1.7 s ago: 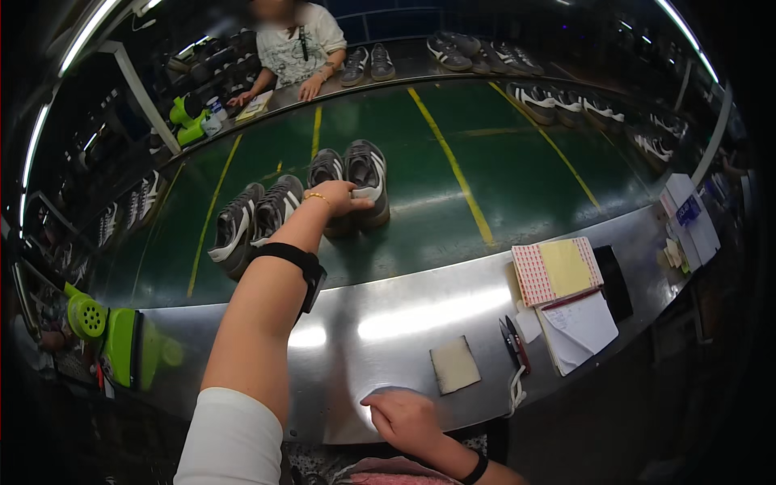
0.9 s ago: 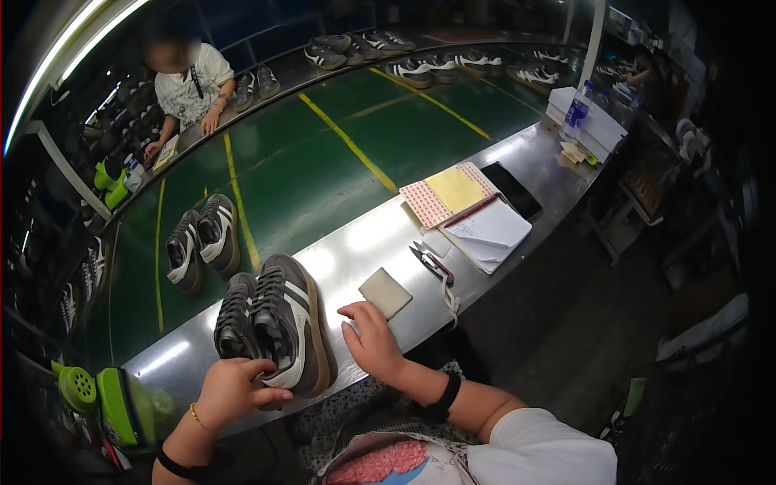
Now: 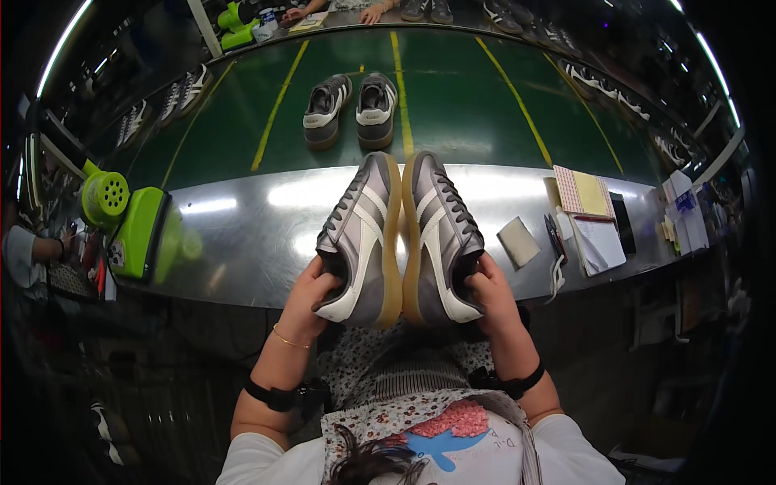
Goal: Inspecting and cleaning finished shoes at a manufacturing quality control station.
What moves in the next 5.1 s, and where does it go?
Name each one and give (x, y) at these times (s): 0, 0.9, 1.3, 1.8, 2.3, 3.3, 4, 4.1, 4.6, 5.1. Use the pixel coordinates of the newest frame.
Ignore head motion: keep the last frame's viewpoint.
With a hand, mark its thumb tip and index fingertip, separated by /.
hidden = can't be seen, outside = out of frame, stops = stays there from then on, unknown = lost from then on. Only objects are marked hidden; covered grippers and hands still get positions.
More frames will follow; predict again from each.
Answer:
grey sneaker with white stripes (left foot): (361, 240) (364, 247) (363, 251) (352, 251) (351, 231) (357, 241) (366, 219) (368, 218) (365, 231) (365, 231)
grey sneaker with white stripes (right foot): (441, 238) (448, 244) (446, 247) (431, 252) (439, 229) (440, 241) (437, 222) (438, 223) (426, 227) (424, 230)
left hand: (339, 281)/(348, 250) (344, 277)/(368, 267) (344, 279)/(368, 269) (332, 281)/(359, 270) (337, 303)/(321, 232) (328, 247)/(336, 232) (338, 228)/(366, 214) (333, 227)/(362, 214) (320, 230)/(311, 208) (403, 265)/(391, 257)
right hand: (464, 280)/(459, 246) (462, 292)/(449, 260) (456, 292)/(447, 262) (449, 301)/(438, 260) (453, 307)/(469, 243) (475, 250)/(468, 231) (470, 227)/(435, 216) (471, 228)/(438, 216) (466, 231)/(433, 222) (463, 240)/(443, 222)

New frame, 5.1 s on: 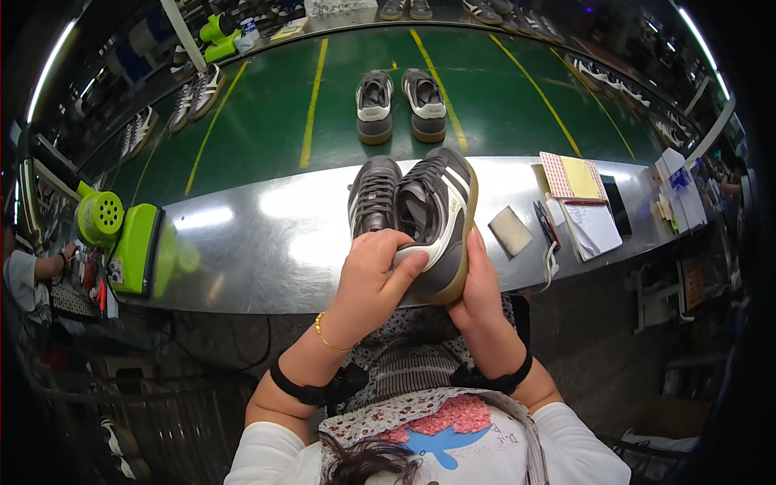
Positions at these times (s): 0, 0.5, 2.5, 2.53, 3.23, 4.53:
grey sneaker with white stripes (left foot): (373, 204) (373, 204) (70, 275) (70, 277) (263, 228) (289, 226)
grey sneaker with white stripes (right foot): (435, 223) (438, 225) (406, 225) (406, 225) (362, 212) (370, 215)
left hand: (422, 255)/(409, 249) (335, 233)/(325, 216) (65, 281)/(66, 271) (68, 285)/(68, 274) (289, 307)/(238, 249) (303, 303)/(257, 244)
right hand: (474, 230)/(452, 214) (472, 237)/(473, 222) (440, 244)/(438, 207) (439, 245)/(436, 207) (396, 279)/(404, 231) (390, 280)/(407, 235)

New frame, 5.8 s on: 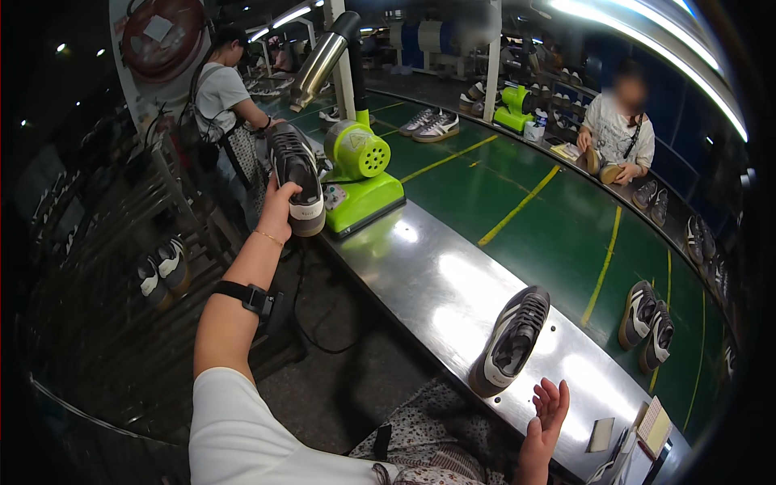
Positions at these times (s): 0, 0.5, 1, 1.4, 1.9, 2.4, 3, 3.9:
grey sneaker with white stripes (left foot): (512, 341) (512, 341) (512, 341) (512, 341) (549, 337) (563, 308) (611, 261) (611, 261)
grey sneaker with white stripes (right foot): (296, 177) (331, 191) (559, 364) (541, 360) (553, 369) (598, 283) (637, 279) (637, 279)
grey sneaker with white stripes (left foot): (638, 314) (638, 314) (638, 314) (638, 314) (638, 314) (638, 314) (648, 326) (591, 347)
grey sneaker with white stripes (right foot): (657, 336) (657, 336) (657, 336) (657, 336) (657, 336) (657, 336) (657, 336) (635, 380)
left hand: (298, 188)/(292, 166) (329, 207)/(324, 178) (522, 361)/(547, 330) (485, 395)/(508, 347) (487, 420)/(532, 386) (591, 281)/(573, 276) (640, 352)/(660, 336) (596, 386)/(589, 362)
right hand: (533, 418)/(564, 379) (527, 421)/(557, 382) (543, 399)/(572, 376) (525, 391)/(550, 372) (538, 403)/(558, 388) (543, 409)/(555, 394) (529, 414)/(536, 399) (570, 426)/(582, 416)

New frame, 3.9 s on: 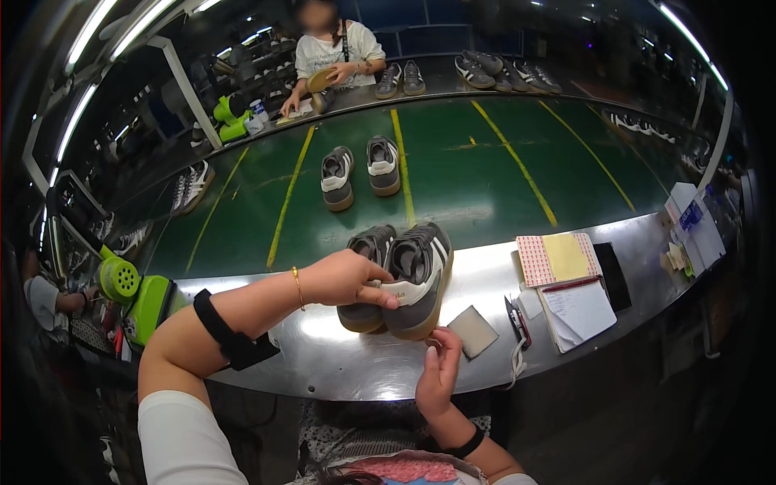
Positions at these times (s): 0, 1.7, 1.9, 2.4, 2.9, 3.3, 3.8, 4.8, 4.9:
grey sneaker with white stripes (left foot): (366, 276) (327, 338) (320, 322) (327, 336) stops
grey sneaker with white stripes (right foot): (418, 279) (392, 337) (383, 326) (388, 337) (390, 334) (392, 334) (391, 335) (385, 336) (385, 337)
left hand: (397, 309)/(386, 285) (296, 368)/(319, 353) (286, 373)/(283, 329) (277, 342)/(284, 325) (291, 339)/(301, 322) (307, 347)/(309, 319) (300, 352)/(307, 321) (295, 364)/(299, 356) (294, 363)/(299, 355)
right hand: (431, 349)/(433, 332) (388, 377)/(389, 347) (389, 384)/(400, 330) (414, 348)/(418, 324) (413, 346)/(415, 328) stops

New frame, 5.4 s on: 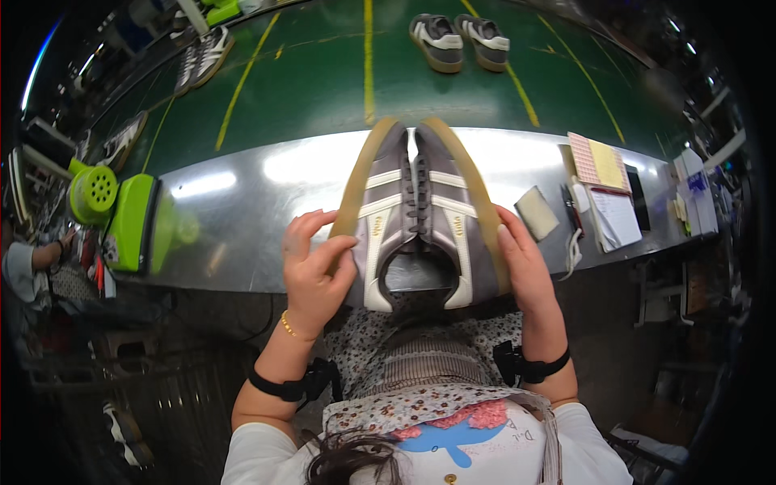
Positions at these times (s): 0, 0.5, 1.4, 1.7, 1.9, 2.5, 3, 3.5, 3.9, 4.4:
grey sneaker with white stripes (left foot): (376, 216) (360, 217) (356, 218) (357, 220) (364, 217) (365, 193) (363, 200) (302, 224) (306, 210) (281, 300)
grey sneaker with white stripes (right foot): (458, 215) (458, 213) (458, 213) (458, 213) (458, 213) (458, 213) (458, 213) (429, 205) (362, 228) (321, 259)
small red arrow sticker: hidden hidden hidden hidden hidden (496, 194) (383, 236) hidden hidden hidden
left hand: (340, 254)/(346, 239) (309, 235)/(317, 210) (312, 237)/(326, 219) (315, 237)/(327, 218) (326, 236)/(337, 214) (335, 231)/(335, 194) (335, 250)/(328, 206) (243, 243)/(235, 223) (352, 327)/(340, 274) (290, 327)/(296, 291)
right hand: (497, 229)/(488, 209) (609, 199)/(610, 194) (614, 180)/(614, 180) (614, 177)/(612, 179) (614, 176)/(612, 177) (511, 197)/(510, 189) (422, 274)/(409, 261) (461, 218)/(447, 205) (406, 258)/(410, 233) (411, 244)/(414, 226)

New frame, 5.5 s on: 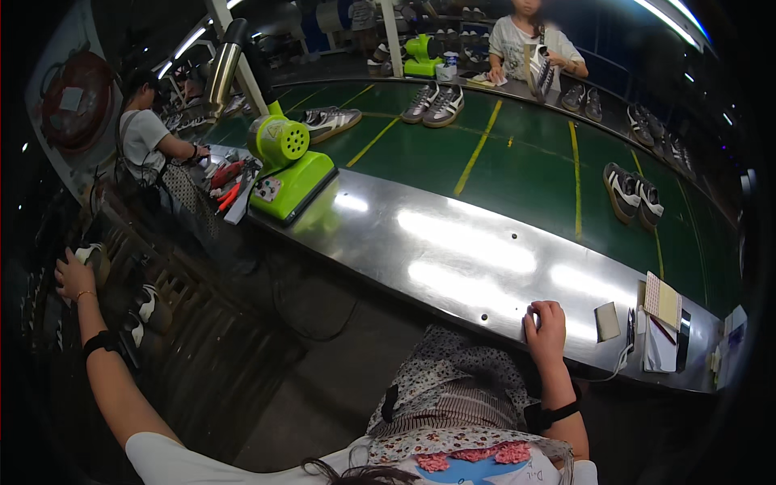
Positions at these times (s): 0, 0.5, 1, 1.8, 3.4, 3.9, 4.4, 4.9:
left hand: (82, 266)/(65, 250) (365, 266)/(374, 248) (517, 310)/(521, 306) (518, 315)/(521, 311) (520, 317)/(523, 315) (518, 317)/(522, 316) (514, 318)/(519, 315) (508, 318)/(514, 316)
right hand: (527, 318)/(532, 309) (516, 322)/(523, 312) (540, 299)/(547, 288) (525, 307)/(531, 298) (525, 306)/(532, 297) (522, 303)/(528, 298) (517, 303)/(523, 297) (512, 303)/(518, 296)

